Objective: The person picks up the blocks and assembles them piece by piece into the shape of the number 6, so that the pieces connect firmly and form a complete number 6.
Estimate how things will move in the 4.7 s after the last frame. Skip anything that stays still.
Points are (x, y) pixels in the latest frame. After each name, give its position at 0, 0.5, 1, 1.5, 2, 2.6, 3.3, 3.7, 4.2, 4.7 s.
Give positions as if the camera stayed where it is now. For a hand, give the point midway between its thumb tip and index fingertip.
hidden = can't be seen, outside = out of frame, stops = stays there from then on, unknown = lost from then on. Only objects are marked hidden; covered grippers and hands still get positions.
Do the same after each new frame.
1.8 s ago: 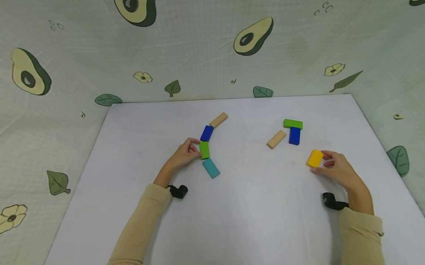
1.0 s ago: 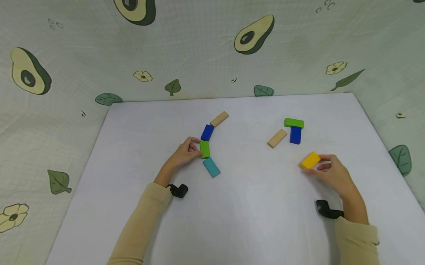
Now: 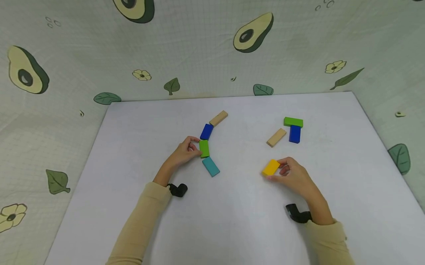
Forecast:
yellow block: (271, 168) (255, 170) (241, 173) (235, 172) (230, 173) stops
left hand: (200, 147) (200, 147) (200, 147) (200, 147) (200, 147) (200, 147) (200, 147) (198, 147) (203, 166) (206, 167)
right hand: (276, 171) (259, 173) (244, 178) (239, 178) (234, 174) stops

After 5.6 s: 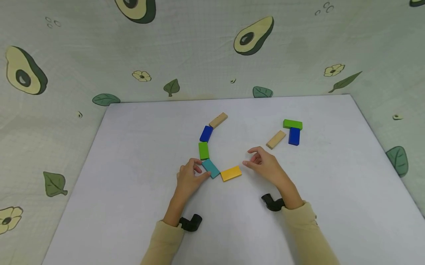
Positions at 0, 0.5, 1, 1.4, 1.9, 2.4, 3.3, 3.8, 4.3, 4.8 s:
plain wooden block: (276, 140) (276, 140) (276, 139) (276, 139) (276, 140) (276, 141) (263, 149) (259, 151) (250, 155) (246, 157)
right hand: (248, 158) (278, 142) (283, 140) (283, 140) (282, 141) (283, 141) (268, 151) (265, 152) (256, 156) (252, 156)

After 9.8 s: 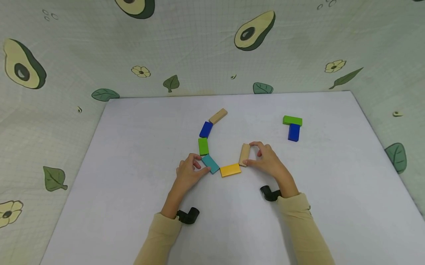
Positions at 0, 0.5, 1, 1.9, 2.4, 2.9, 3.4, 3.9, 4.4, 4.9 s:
blue block: (294, 132) (294, 132) (294, 132) (293, 130) (287, 130) (277, 129) (265, 129) (251, 132) (241, 133) (240, 137)
left hand: (206, 165) (197, 151) (197, 141) stops
right hand: (250, 154) (257, 152) (286, 138) (299, 135) (294, 135) (284, 134) (272, 134) (258, 135) (248, 134) (247, 135)

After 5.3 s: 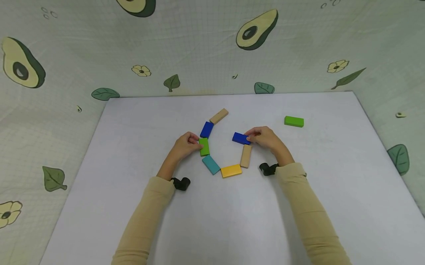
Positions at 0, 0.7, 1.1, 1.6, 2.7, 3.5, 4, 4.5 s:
green block: (294, 121) (294, 121) (294, 121) (294, 121) (293, 120) (288, 121) (266, 121) (248, 137)
right hand: (249, 137) (249, 138) (250, 136) (271, 121) (298, 120) (293, 121) (272, 121) (257, 129)

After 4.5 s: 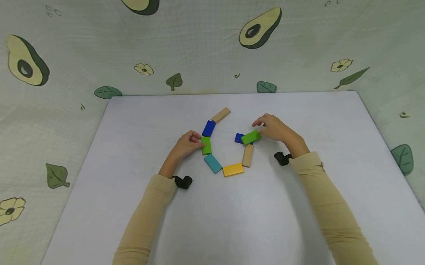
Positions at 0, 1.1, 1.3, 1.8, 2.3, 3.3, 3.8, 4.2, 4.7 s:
green block: (250, 137) (233, 133) (227, 134) (222, 135) stops
right hand: (259, 128) (238, 134) (231, 134) (226, 135) (224, 136) (224, 133) (245, 130) (254, 136) (253, 137)

